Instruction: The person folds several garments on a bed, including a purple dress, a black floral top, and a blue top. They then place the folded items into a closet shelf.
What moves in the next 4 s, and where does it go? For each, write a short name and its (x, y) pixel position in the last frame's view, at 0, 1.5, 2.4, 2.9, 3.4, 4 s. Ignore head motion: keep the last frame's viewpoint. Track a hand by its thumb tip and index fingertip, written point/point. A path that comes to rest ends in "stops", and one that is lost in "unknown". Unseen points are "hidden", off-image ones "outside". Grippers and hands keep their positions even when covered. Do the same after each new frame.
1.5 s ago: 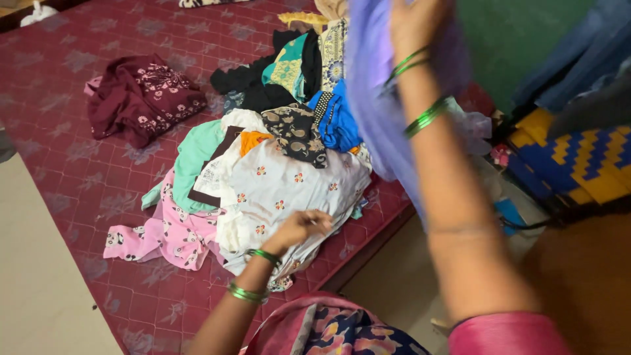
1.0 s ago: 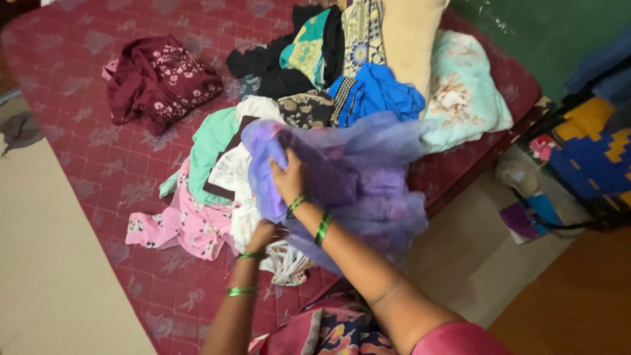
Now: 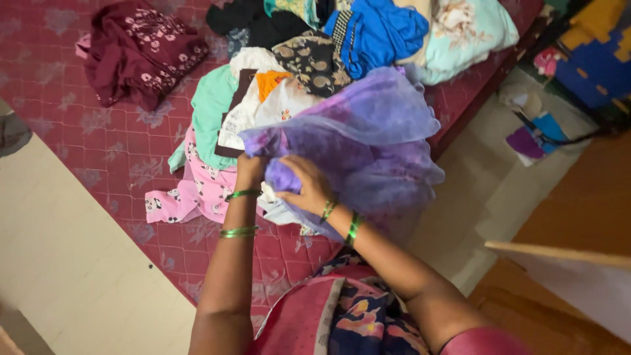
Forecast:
purple dress with sheer skirt: (345, 158) (392, 119) (358, 146) (367, 156) (369, 159) (352, 146)
left hand: (268, 156)/(267, 149) (263, 183)/(255, 169) (271, 220)/(262, 210) (290, 251)/(287, 239) (290, 241)/(287, 229) (293, 237)/(288, 229)
right hand: (283, 192)/(287, 163) (449, 115)/(442, 123) (418, 129)/(418, 150) (437, 145)/(439, 145) (440, 112)/(447, 113) (361, 97)/(367, 85)

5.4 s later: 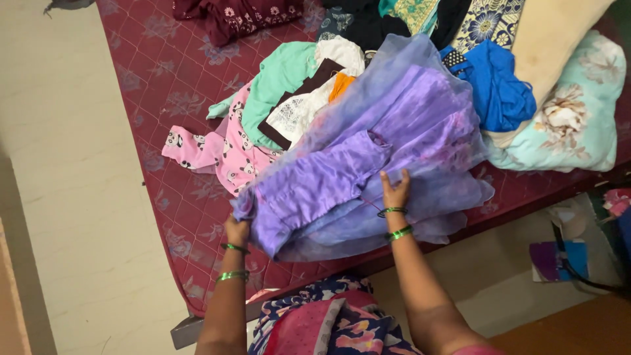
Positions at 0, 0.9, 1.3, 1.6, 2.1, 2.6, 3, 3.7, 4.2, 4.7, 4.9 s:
purple dress with sheer skirt: (375, 158) (381, 159) (375, 160) (376, 157) (365, 179) (371, 177) (358, 168) (336, 178) (332, 170) (358, 143) (364, 138)
left hand: (253, 209)/(248, 202) (302, 226)/(279, 195) (322, 218)/(312, 189) (316, 220)/(304, 192) (254, 191)/(248, 184) (257, 197)/(253, 189) (256, 195)/(247, 190) (218, 205)/(213, 205) (221, 199)/(213, 198) (357, 119)/(345, 106) (406, 149)/(386, 120)
right hand: (379, 171)/(405, 166) (333, 187)/(339, 177) (304, 196)/(310, 187) (306, 203)/(304, 199) (392, 229)/(408, 241) (408, 224)/(393, 235) (403, 211)/(412, 213) (398, 102)/(408, 101) (355, 129)/(362, 113) (373, 135)/(362, 127) (385, 142)/(374, 131)

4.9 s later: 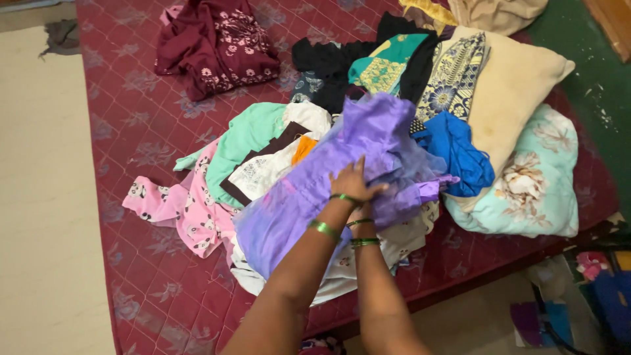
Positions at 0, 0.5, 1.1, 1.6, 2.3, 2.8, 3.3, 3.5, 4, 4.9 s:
purple dress with sheer skirt: (340, 177) (351, 182) (342, 182) (347, 181) (343, 192) (357, 190) (374, 195) (372, 199) (372, 197) (347, 238)
left hand: (382, 189)/(361, 159) (286, 236)/(267, 228) (268, 238)/(273, 245) (281, 241)/(277, 242) (273, 258)/(271, 253) (313, 242)/(304, 225) (330, 252)/(339, 229) (325, 247)/(334, 230) (309, 265)/(313, 241) (300, 247)/(307, 253)
right hand: (361, 180)/(350, 169) (372, 188)/(366, 189) (332, 220)/(343, 207) (292, 283)/(287, 237) (293, 270)/(290, 251) (347, 229)/(342, 216) (357, 243)/(366, 234) (323, 270)/(329, 248) (326, 247)/(331, 225) (370, 250)/(367, 227)

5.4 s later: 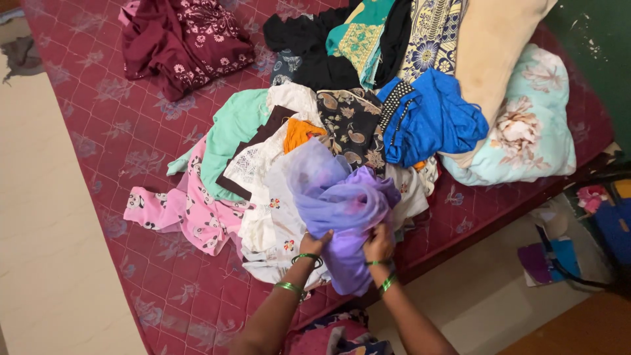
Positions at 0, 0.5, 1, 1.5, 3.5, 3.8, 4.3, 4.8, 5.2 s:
purple dress with sheer skirt: (345, 217) (341, 209) (348, 241) (302, 294) hidden hidden hidden outside outside
left hand: (333, 231)/(318, 225) (319, 219)/(332, 225) (340, 255)/(330, 229) (261, 281)/(286, 274) unknown
right hand: (367, 226)/(377, 219) (322, 252)/(344, 225) (357, 259)/(360, 236) (337, 319)/(329, 295) unknown

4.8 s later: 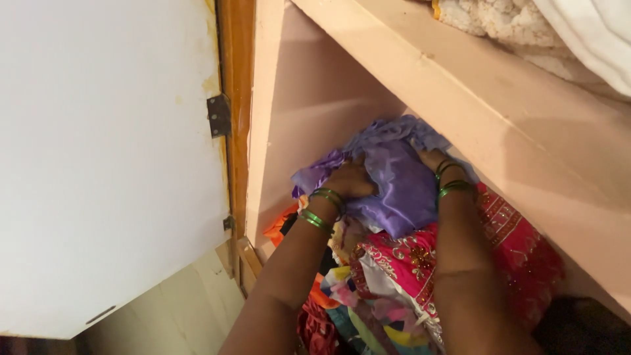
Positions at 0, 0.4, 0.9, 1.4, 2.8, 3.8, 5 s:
purple dress with sheer skirt: (389, 177) (384, 179) (389, 168) (382, 179) (403, 160) (387, 174) (391, 153)
left hand: (375, 191)/(364, 167) (348, 196)/(349, 168) (344, 190)/(346, 164) (343, 193)/(341, 169) (385, 204)/(371, 162) (382, 176)/(354, 144) (367, 181)/(356, 142)
right hand: (411, 142)/(425, 152) (406, 142)/(413, 139) (429, 131)/(433, 126) (412, 137)/(411, 135) (469, 107)/(490, 91) (434, 89)/(447, 70) (419, 108)/(434, 84)

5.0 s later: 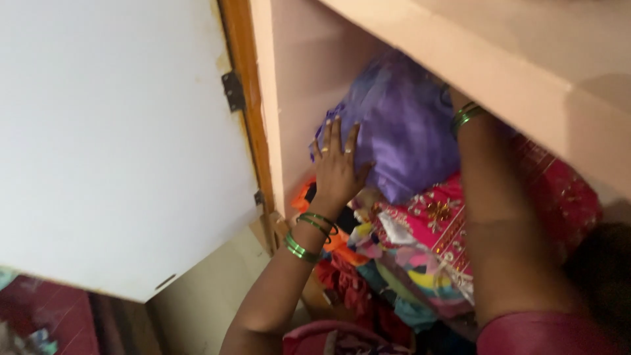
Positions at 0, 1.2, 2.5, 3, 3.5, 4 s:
left hand: (373, 165)/(356, 123) (218, 345)/(174, 325) outside outside outside outside
right hand: (431, 70)/(447, 39) outside/(193, 342) outside outside outside outside

